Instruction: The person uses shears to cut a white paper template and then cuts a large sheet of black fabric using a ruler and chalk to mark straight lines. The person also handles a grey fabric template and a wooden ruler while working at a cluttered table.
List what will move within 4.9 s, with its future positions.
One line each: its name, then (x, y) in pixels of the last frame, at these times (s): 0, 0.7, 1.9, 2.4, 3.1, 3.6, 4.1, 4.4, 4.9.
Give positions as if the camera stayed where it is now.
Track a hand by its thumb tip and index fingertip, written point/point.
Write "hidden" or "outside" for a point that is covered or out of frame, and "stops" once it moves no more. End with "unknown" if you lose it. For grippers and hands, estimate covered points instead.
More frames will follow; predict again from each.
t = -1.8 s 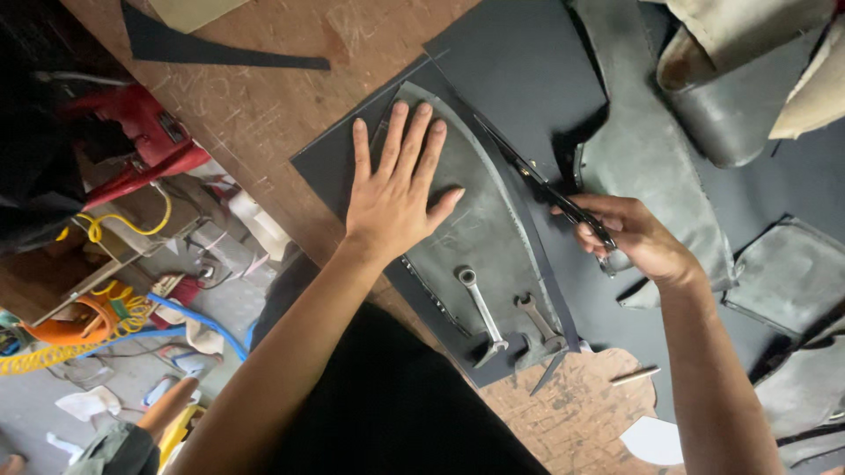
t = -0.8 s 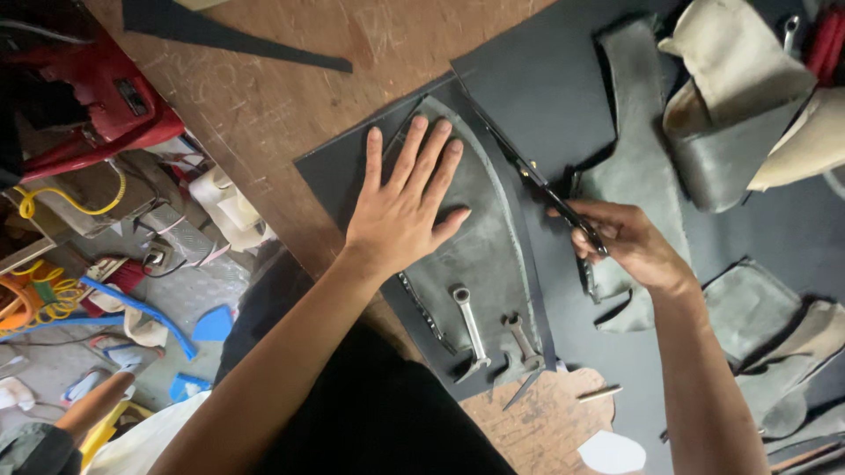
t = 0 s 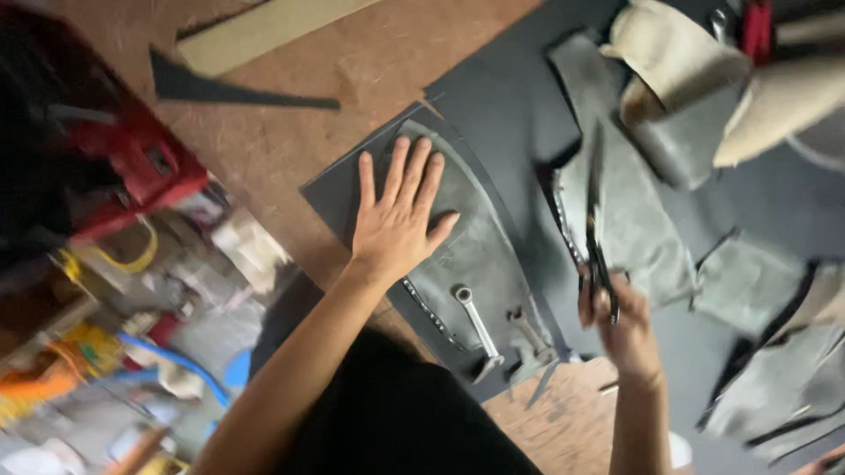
black-handled shears: (594, 237) (546, 425) (584, 422) stops
silver combination wrench: (478, 325) (484, 339) (560, 217) stops
rusty open-end wrench: (531, 335) (531, 335) (531, 335) (528, 351) (532, 400) stops
grey curved fabric template: (465, 251) (465, 251) (468, 277) (475, 270) (666, 160) hidden hidden hidden hidden
black fabric panel with pale backing: (429, 270) (429, 270) (429, 270) (429, 270) (456, 286) (434, 294) (449, 303) stops
white chalk stick: (609, 387) (609, 387) (566, 348) (553, 350) (490, 383) (491, 421) (406, 330) (406, 318) (419, 308)
left hand: (451, 214)/(432, 154) (479, 339)/(497, 337) (494, 261)/(513, 250) (513, 248)/(526, 243) (459, 319)/(496, 284) (395, 269)/(422, 218) (394, 324)/(453, 287) (370, 323)/(448, 292) (371, 323)/(452, 293)
right hand: (596, 293)/(575, 274) (515, 443)/(531, 438) (577, 361)/(568, 355) (529, 352)/(542, 356) (484, 374)/(501, 383) (496, 408)/(499, 409) (405, 350)/(415, 330) (407, 327)/(418, 318) (421, 325)/(426, 317)

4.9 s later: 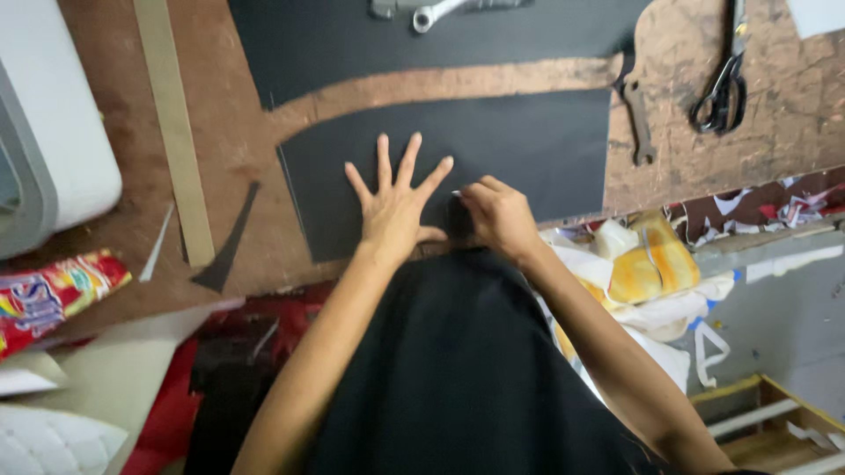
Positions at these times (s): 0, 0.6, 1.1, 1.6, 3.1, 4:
black fabric panel with pale backing: (449, 161) (449, 161) (449, 161) (449, 161) (449, 161) (361, 180)
white chalk stick: (459, 194) (459, 222) (474, 218) (482, 207) (568, 182) (414, 182)
left hand: (442, 241)/(451, 159) (442, 240)/(450, 159) (442, 240)/(449, 160) (452, 237)/(469, 163) (451, 230)/(458, 160) (312, 176)/(279, 154)
right hand: (464, 200)/(459, 193) (468, 227)/(466, 225) (477, 221)/(481, 213) (478, 208)/(477, 194) (573, 204)/(569, 183) (411, 235)/(407, 199)

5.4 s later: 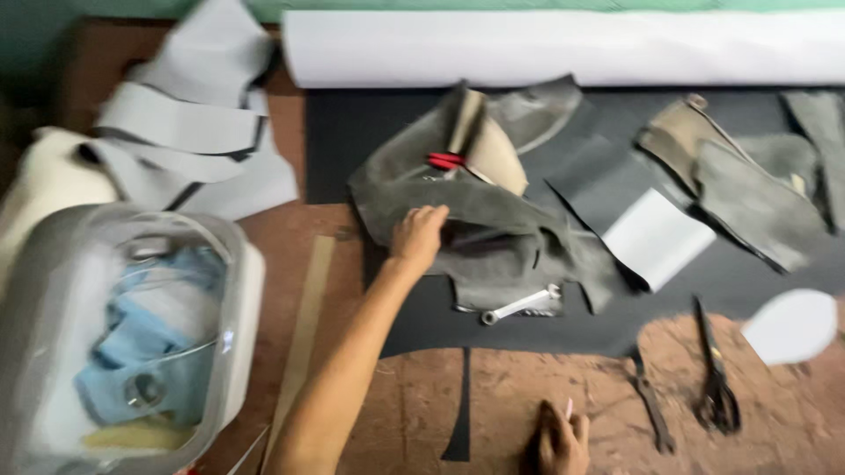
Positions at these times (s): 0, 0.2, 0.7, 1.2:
grey curved fabric template: (473, 219) (454, 223) (299, 125) (202, 103)
white chalk stick: (569, 410) (560, 397) (554, 379) (555, 380)
left hand: (435, 220)/(446, 206) (409, 240)/(430, 209) (207, 147)/(222, 86) (240, 180)/(239, 158)
right hand: (545, 416)/(551, 402) (539, 403)/(543, 390) (535, 372)/(537, 355) (534, 370)/(539, 351)

